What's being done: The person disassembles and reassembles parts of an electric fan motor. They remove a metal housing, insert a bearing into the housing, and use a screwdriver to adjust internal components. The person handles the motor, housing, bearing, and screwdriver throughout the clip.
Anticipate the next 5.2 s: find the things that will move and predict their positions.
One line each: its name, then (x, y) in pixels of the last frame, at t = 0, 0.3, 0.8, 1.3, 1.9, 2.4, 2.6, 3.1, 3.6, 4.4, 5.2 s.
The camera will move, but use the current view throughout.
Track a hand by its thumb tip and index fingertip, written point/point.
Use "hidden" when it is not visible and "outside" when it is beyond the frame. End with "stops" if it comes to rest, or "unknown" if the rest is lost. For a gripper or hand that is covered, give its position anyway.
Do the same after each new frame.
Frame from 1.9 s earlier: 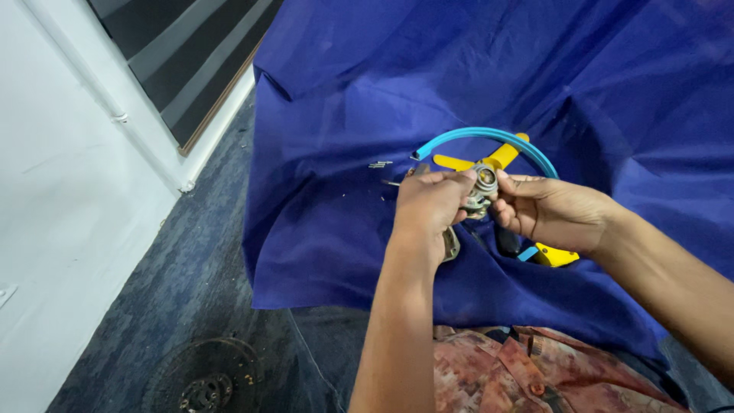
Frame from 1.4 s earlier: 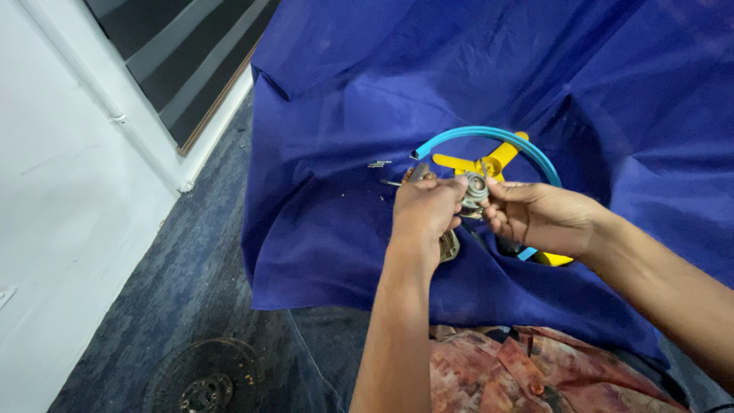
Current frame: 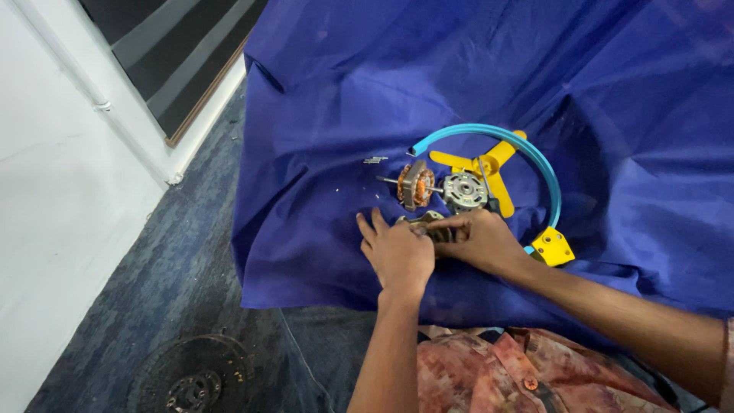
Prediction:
brass-coloured metal motor housing: (427, 232) (426, 233) (424, 233) (420, 234) (420, 238) (421, 237) (421, 238) (422, 239) (425, 240) (467, 184) (486, 152)
silver coil spring: hidden hidden hidden hidden hidden hidden hidden hidden hidden (467, 187) (523, 129)
small round metal bearing: hidden hidden hidden hidden (422, 240) hidden hidden hidden hidden hidden (474, 157)
left hand: (416, 230)/(404, 222) (420, 240)/(400, 222) (407, 237)/(400, 226) (412, 233)/(395, 220) (407, 232)/(398, 223) (413, 236)/(398, 223) (411, 234)/(397, 221) (411, 238)/(399, 224) (416, 232)/(404, 225) (462, 173)/(453, 180) (460, 131)/(471, 142)
right hand: (436, 249)/(431, 224) (433, 248)/(426, 226) (428, 252)/(425, 231) (426, 245)/(421, 227) (430, 253)/(426, 229) (427, 251)/(420, 225) (424, 250)/(423, 228) (429, 254)/(423, 234) (432, 256)/(428, 233) (470, 201)/(471, 179) (523, 149)/(512, 142)

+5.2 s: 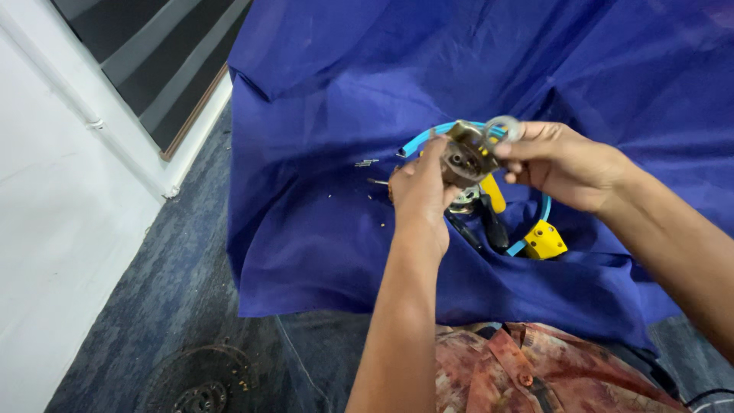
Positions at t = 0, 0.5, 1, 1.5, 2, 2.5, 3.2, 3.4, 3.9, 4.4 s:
silver coil spring: (502, 131) (528, 159) (513, 155) (514, 156) (516, 156) (518, 156) (515, 156) stops
left hand: (441, 136)/(453, 145) (438, 151)/(446, 154) (460, 151)/(462, 155) (462, 154)/(464, 154) (461, 159)/(453, 157) (459, 156)/(450, 154) (468, 157)/(455, 155) (470, 157)/(455, 156) (457, 167)/(446, 153) (468, 152)/(451, 155)
right hand: (503, 150)/(493, 144) (511, 148)/(518, 156) (487, 164)/(492, 155) (485, 154)/(485, 157) (482, 155)/(481, 151) (482, 162)/(477, 152) (485, 163)/(480, 148) (483, 163)/(478, 150) (476, 171)/(469, 148) (482, 167)/(477, 144)

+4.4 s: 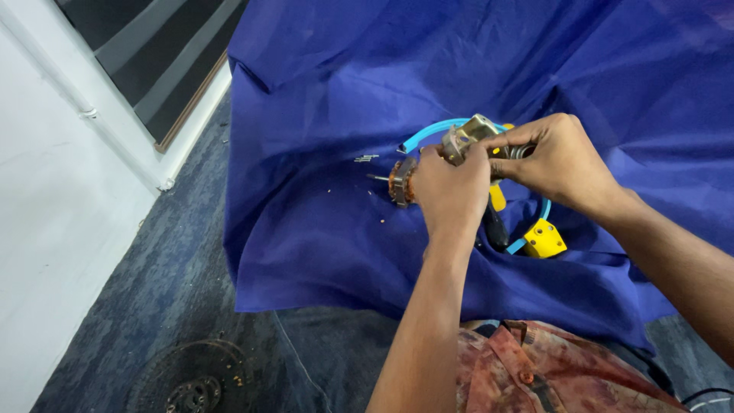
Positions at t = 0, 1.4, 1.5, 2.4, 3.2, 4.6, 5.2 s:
silver coil spring: (517, 151) (525, 154) (526, 153) (525, 151) (530, 146) (544, 107) (513, 131)
small round metal bearing: hidden hidden hidden hidden hidden (461, 144) (454, 158)
left hand: (473, 149)/(455, 151) (470, 145)/(457, 158) (480, 149)/(461, 160) (476, 148)/(457, 151) (479, 137)/(460, 139) (444, 117)/(452, 143) (435, 138)/(446, 156)
right hand: (487, 164)/(482, 140) (493, 169)/(484, 149) (496, 169)/(483, 148) (492, 169)/(487, 140) (489, 159)/(493, 130) (539, 109)/(534, 99) (522, 141)/(508, 120)

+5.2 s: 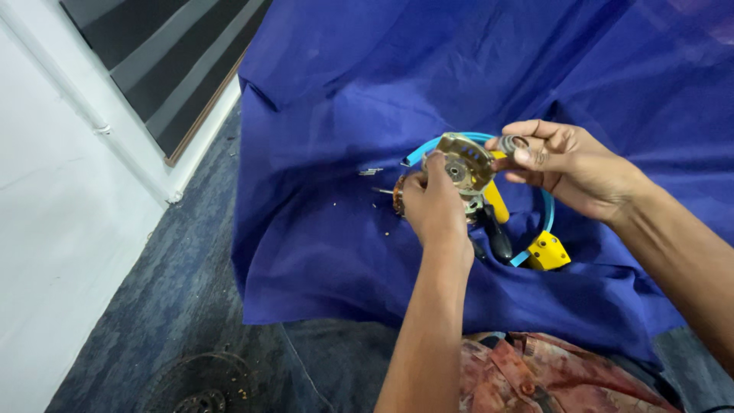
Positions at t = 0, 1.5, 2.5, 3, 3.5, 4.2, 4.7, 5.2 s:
brass-coloured metal motor housing: (462, 164) (466, 169) (484, 161) (491, 159) (492, 157) (491, 157) (493, 143) (514, 138)
silver coil spring: (512, 145) (492, 153) (479, 162) (485, 162) (484, 162) (479, 162) (482, 146) (498, 136)
left hand: (436, 152)/(447, 169) (432, 163)/(449, 169) (460, 168)/(463, 169) (467, 167)/(466, 166) (472, 165)/(469, 165) (490, 159)/(462, 158) (484, 140)/(455, 140) (503, 136)/(474, 129)
right hand: (520, 154)/(506, 134) (491, 166)/(484, 136) (478, 177)/(479, 147) (489, 177)/(487, 148) (491, 177)/(488, 150) (499, 175)/(495, 135) (561, 110)/(559, 88) (524, 134)/(507, 136)

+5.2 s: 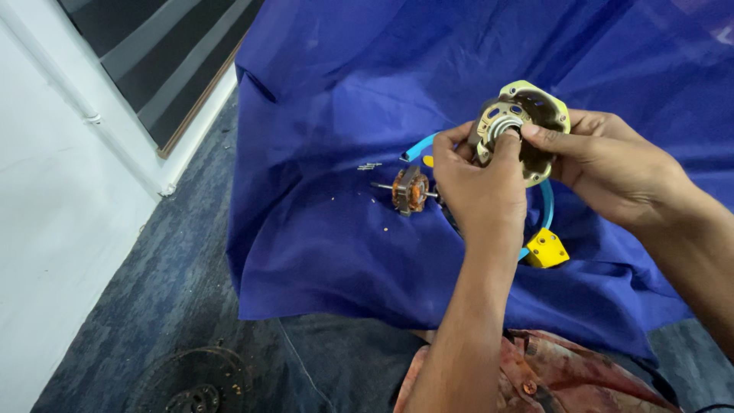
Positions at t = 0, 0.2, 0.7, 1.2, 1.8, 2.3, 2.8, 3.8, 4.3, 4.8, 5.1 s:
brass-coloured metal motor housing: (522, 132) (525, 137) (526, 139) (527, 137) (523, 131) (526, 143) (536, 129) (545, 107) (555, 99) stops
silver coil spring: (506, 130) (509, 134) (510, 138) (512, 138) (508, 135) (509, 144) (517, 130) (524, 108) (531, 101) stops
left hand: (512, 130)/(482, 123) (519, 134)/(486, 126) (518, 134)/(485, 129) (521, 132)/(491, 131) (513, 129)/(482, 124) (515, 141)/(486, 138) (529, 142)/(495, 115) (530, 120)/(497, 85) (534, 113)/(506, 75) (558, 87)/(509, 82) (550, 94)/(508, 85)
right hand: (532, 128)/(514, 131) (535, 130)/(517, 128) (533, 133)/(516, 131) (534, 134)/(516, 123) (529, 128)/(512, 119) (529, 144)/(514, 131) (543, 125)/(524, 118) (547, 105)/(530, 104) (553, 101)/(543, 89) (565, 88)/(539, 82) (559, 88)/(533, 80)

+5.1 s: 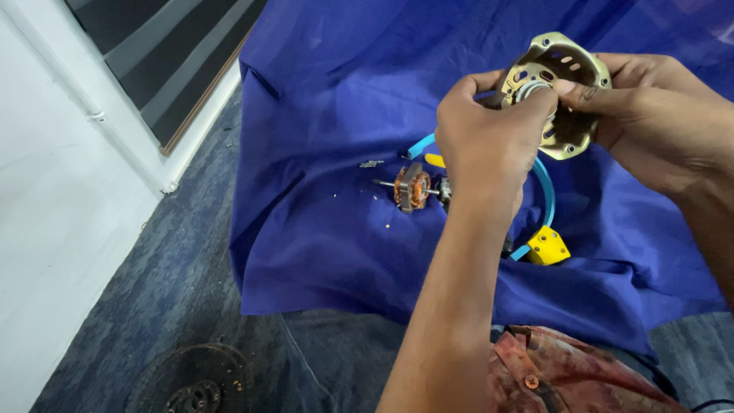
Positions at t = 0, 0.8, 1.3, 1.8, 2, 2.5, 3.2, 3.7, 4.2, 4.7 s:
brass-coloured metal motor housing: (556, 95) (549, 107) (562, 93) (561, 97) (556, 103) (545, 109) (541, 116) (532, 125) (555, 87) (549, 70)
silver coil spring: (536, 94) (530, 106) (545, 100) (547, 103) (544, 109) (541, 119) (536, 137) (528, 142) (537, 91) (534, 82)
left hand: (556, 89)/(512, 80) (543, 101)/(514, 103) (537, 95)/(534, 81) (539, 100)/(532, 86) (535, 101)/(528, 101) (526, 108)/(521, 125) (524, 116)/(518, 140) (509, 113)/(504, 138) (552, 90)/(534, 87) (539, 73)/(523, 71)
right hand: (565, 83)/(538, 76) (561, 101)/(544, 89) (572, 79)/(549, 74) (568, 86)/(547, 78) (563, 95)/(544, 90) (555, 100)/(535, 73) (543, 122)/(527, 96) (536, 128)/(518, 103) (567, 91)/(581, 56) (587, 61)/(607, 22)

